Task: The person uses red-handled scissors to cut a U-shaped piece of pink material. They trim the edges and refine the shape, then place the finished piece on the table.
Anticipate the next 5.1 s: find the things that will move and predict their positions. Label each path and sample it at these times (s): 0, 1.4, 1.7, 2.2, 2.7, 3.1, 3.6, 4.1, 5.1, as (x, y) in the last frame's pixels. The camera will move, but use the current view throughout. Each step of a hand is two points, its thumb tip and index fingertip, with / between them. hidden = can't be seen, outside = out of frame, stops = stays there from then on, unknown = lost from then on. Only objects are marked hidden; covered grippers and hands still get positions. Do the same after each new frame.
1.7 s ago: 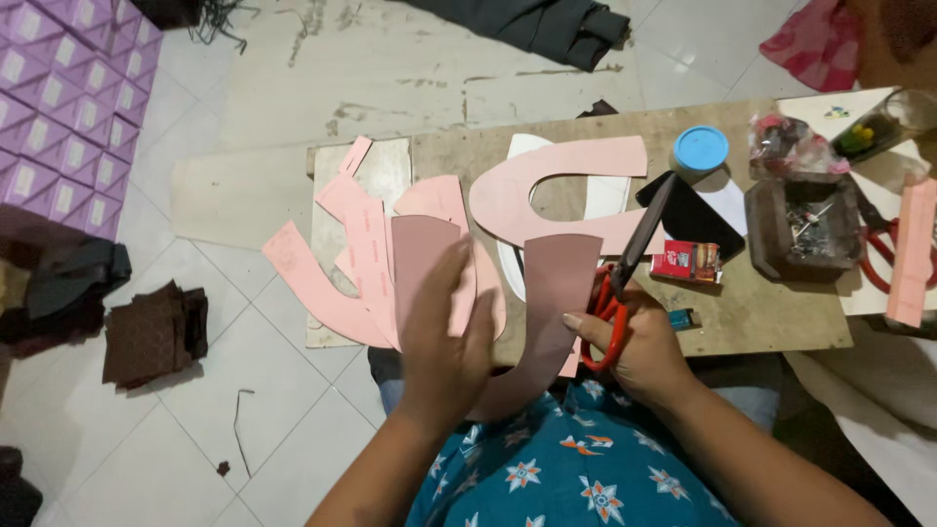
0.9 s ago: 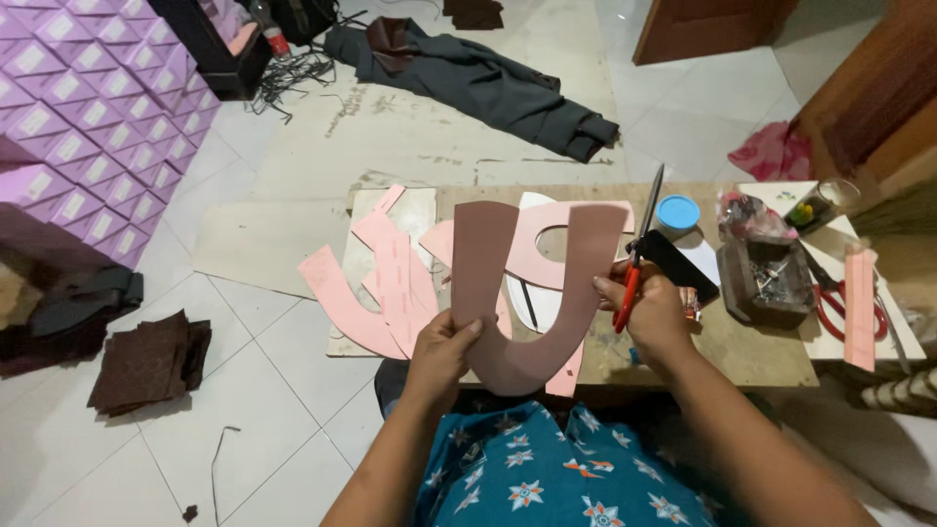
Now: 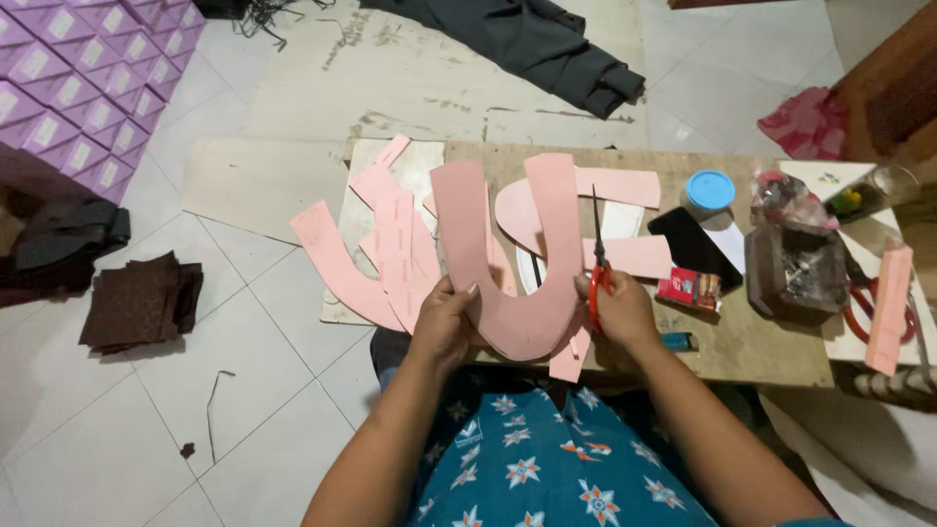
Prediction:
pink U-shaped pattern piece: (520, 325) (542, 314) (596, 296) (593, 298) (584, 302) (579, 305) (579, 310) stops
red-handled scissors: (599, 266) (653, 243) stops
left hand: (476, 282)/(484, 267) (537, 231)/(505, 184) (538, 249)/(569, 206) (543, 243)/(598, 235) (543, 247)/(589, 244) (565, 249)/(575, 240) (563, 253)/(577, 244) (571, 260)/(583, 252) (565, 255)/(582, 250)
right hand: (572, 271)/(586, 276) (606, 335)/(589, 326) (617, 289)/(594, 274) (613, 279)/(589, 268) (602, 284)/(583, 273) (603, 289)/(595, 280) (606, 288)/(597, 279) (610, 288)/(598, 281) (605, 292)/(596, 289)

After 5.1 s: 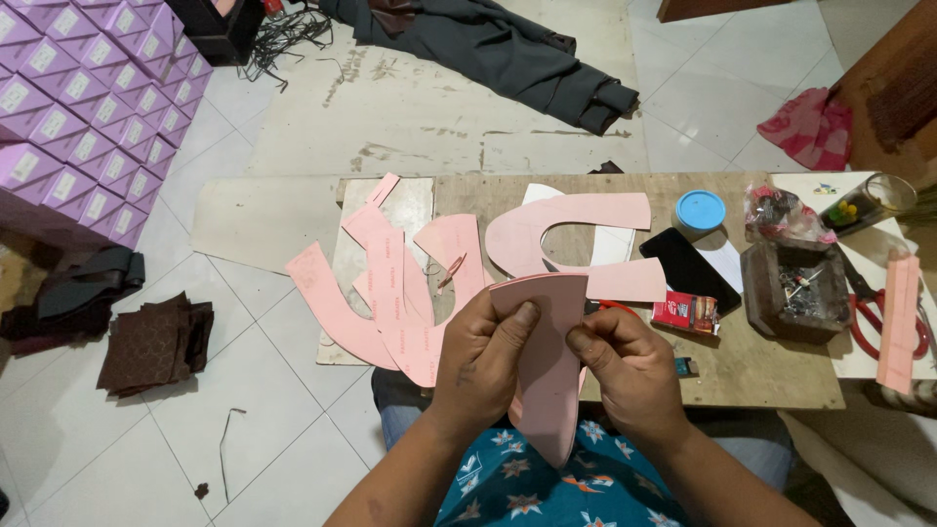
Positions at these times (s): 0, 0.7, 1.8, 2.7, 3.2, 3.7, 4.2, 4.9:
pink U-shaped pattern piece: (548, 366) (549, 368) (474, 262) (410, 327) (399, 340) (400, 327) (385, 331) (382, 335)
red-handled scissors: (612, 305) (612, 305) (612, 305) (612, 305) (612, 305) (586, 309) (577, 310) (553, 310)
left hand: (530, 310)/(549, 302) (532, 314)/(551, 304) (550, 349)/(569, 318) (503, 314)/(505, 306) (496, 325)/(501, 322) (480, 323)/(477, 318) (487, 315)/(484, 333) (494, 298)/(502, 335)
right hand: (582, 339)/(573, 335) (584, 341)/(575, 337) (601, 334)/(586, 336) (569, 335)/(552, 341) (564, 344)/(559, 338) (594, 344)/(613, 320) (581, 348)/(575, 332) (552, 375)/(533, 349)

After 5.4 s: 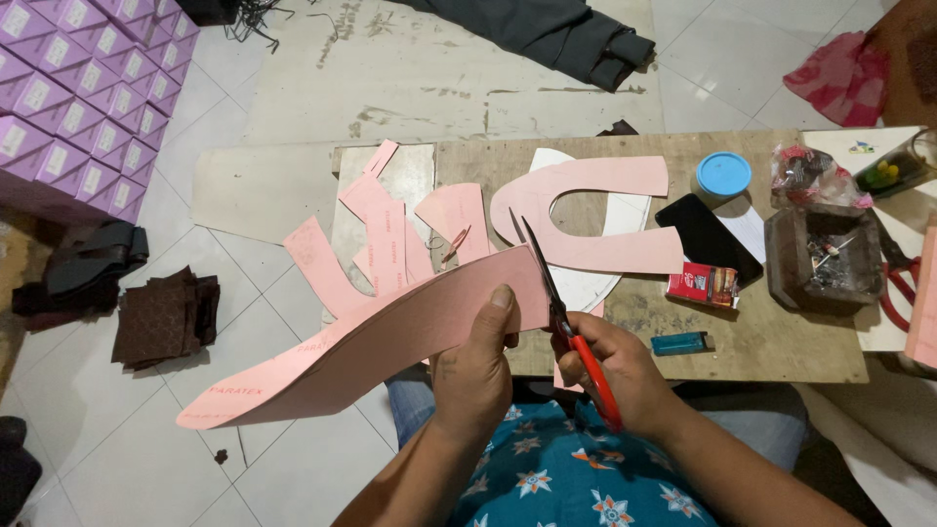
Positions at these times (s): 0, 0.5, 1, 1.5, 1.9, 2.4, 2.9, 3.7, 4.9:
pink U-shaped pattern piece: (378, 340) (382, 344) (383, 339) (385, 334) (462, 252) (549, 201) (532, 219) (481, 224) (468, 250)
red-handled scissors: (562, 322) (564, 323) (564, 325) (564, 322) (619, 280) (646, 284) (632, 293) (641, 296) (641, 308)
left hand: (502, 292)/(517, 328) (500, 296)/(519, 330) (497, 298)/(514, 328) (499, 299)/(511, 326) (551, 333)/(557, 328) (523, 304)/(553, 309) (519, 288)/(538, 305) (513, 303)/(524, 295) (530, 339)/(537, 324)
right hand: (562, 356)/(544, 333) (566, 359)/(547, 340) (566, 361)/(547, 339) (564, 361)/(557, 350) (590, 333)/(588, 305) (602, 321)/(600, 301) (590, 332)/(594, 313) (602, 340)/(596, 314) (591, 349)/(598, 328)

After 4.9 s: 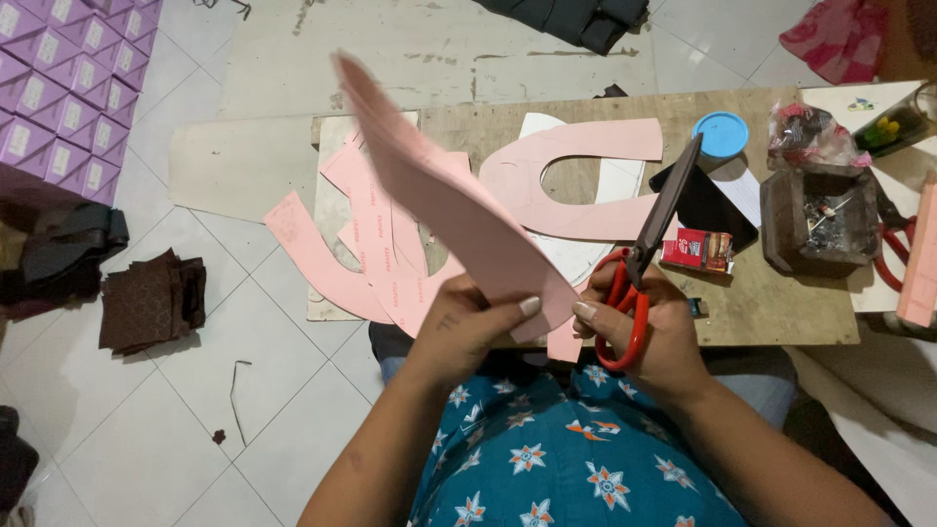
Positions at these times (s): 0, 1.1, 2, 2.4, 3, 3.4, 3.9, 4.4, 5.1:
pink U-shaped pattern piece: (457, 209) (314, 231) (543, 275) (521, 315) (526, 311) (490, 291) (502, 306) (492, 325) (479, 324)
red-handled scissors: (637, 263) (612, 265) hidden hidden hidden hidden (593, 212) (562, 272) (552, 290)
left hand: (523, 300)/(529, 284) (477, 279)/(492, 271) (540, 317)/(527, 276) (523, 255)/(529, 251) (517, 258)/(501, 219) (440, 211)/(442, 198) (409, 220)/(407, 211) (405, 234)/(399, 222) (390, 255)/(382, 246)
right hand: (586, 308)/(593, 287) (577, 349)/(564, 298) (613, 291)/(621, 244) (600, 258)/(619, 223) (584, 262)/(604, 236) (574, 256)/(589, 222) (561, 265)/(575, 226) (571, 301)/(599, 274) (560, 333)/(577, 303)

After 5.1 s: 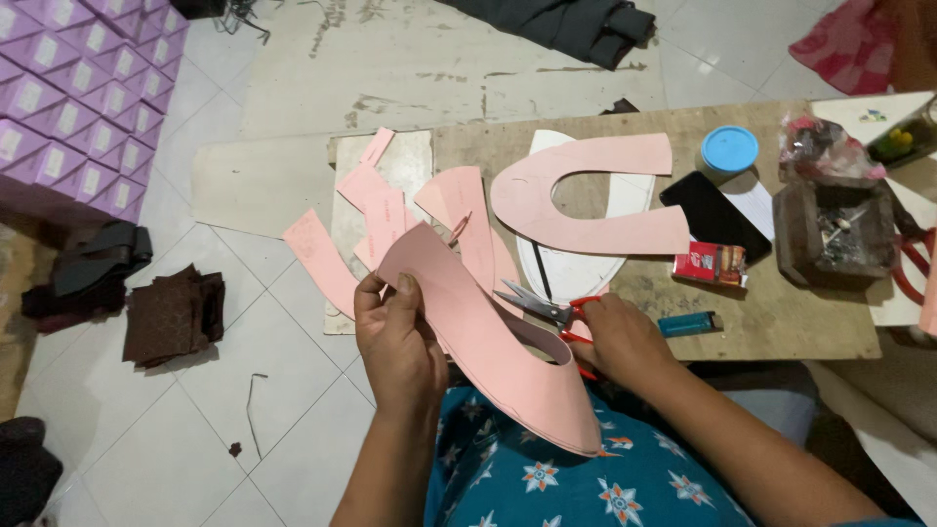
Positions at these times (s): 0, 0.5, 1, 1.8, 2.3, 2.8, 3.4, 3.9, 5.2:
pink U-shaped pattern piece: (490, 344) (472, 324) (464, 322) (469, 334) (471, 336) (476, 337) (475, 335) (478, 340) (487, 339)
red-handled scissors: (561, 316) (611, 327) stops
black pen: (542, 271) (542, 271) (510, 222) (477, 328) (473, 330) (486, 326) (496, 335) (495, 328) (501, 306)
left hand: (403, 277)/(395, 268) (389, 278)/(382, 268) (388, 287)/(381, 277) (401, 295)/(396, 284) (406, 295)/(397, 286) (412, 295)/(404, 287) (406, 294)/(399, 289) (393, 286)/(387, 282) (425, 294)/(413, 295)
right hand: (572, 350)/(589, 320) (538, 285)/(558, 251) (537, 262)/(537, 246) (474, 297)/(472, 254) (468, 300)/(461, 261) (473, 299)/(466, 259) (475, 305)/(472, 278) (489, 322)/(485, 287) (484, 298)/(483, 267)

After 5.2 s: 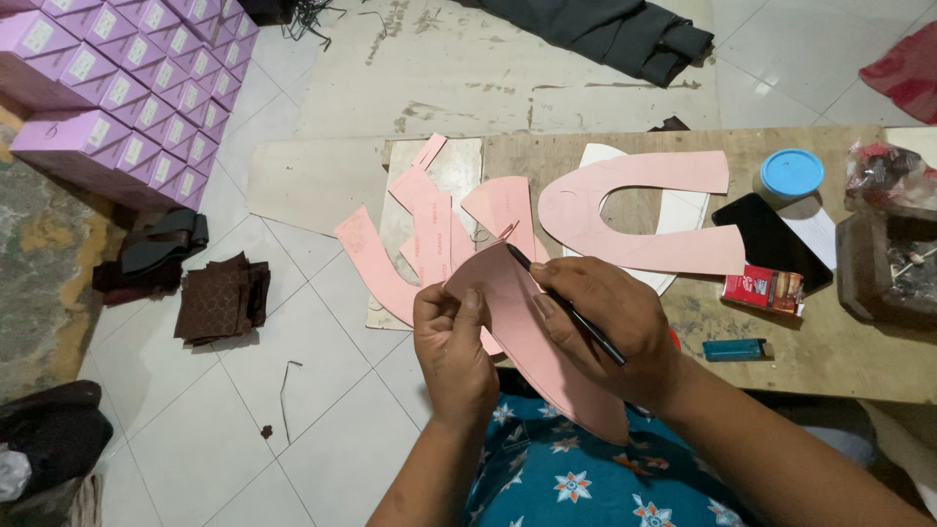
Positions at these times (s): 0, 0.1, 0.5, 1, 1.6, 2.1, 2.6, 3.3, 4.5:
pink U-shaped pattern piece: (533, 344) (533, 344) (524, 335) (561, 384) (579, 379) (579, 381) (596, 347) (571, 381) (572, 321)
red-handled scissors: (675, 340) (675, 340) (675, 340) (675, 340) (675, 340) (675, 340) (574, 306) (660, 329) (648, 321)
black pen: (568, 307) (568, 307) (551, 314) (624, 321) (673, 264) (643, 270) (648, 281) (656, 300) (656, 300)
left hand: (475, 295)/(464, 295) (475, 294)/(464, 293) (456, 284)/(451, 281) (476, 285)/(481, 269) (486, 284)/(493, 271) (471, 283)/(476, 268) (466, 285)/(461, 258) (451, 291)/(462, 264) (538, 308)/(547, 314)
right hand: (540, 302)/(541, 272) (540, 302)/(541, 272) (567, 331)/(550, 292) (593, 330)/(577, 284) (641, 270)/(636, 260) (645, 298)/(650, 275) (635, 365)/(635, 325) (656, 340)/(649, 329) (642, 410)/(627, 361)

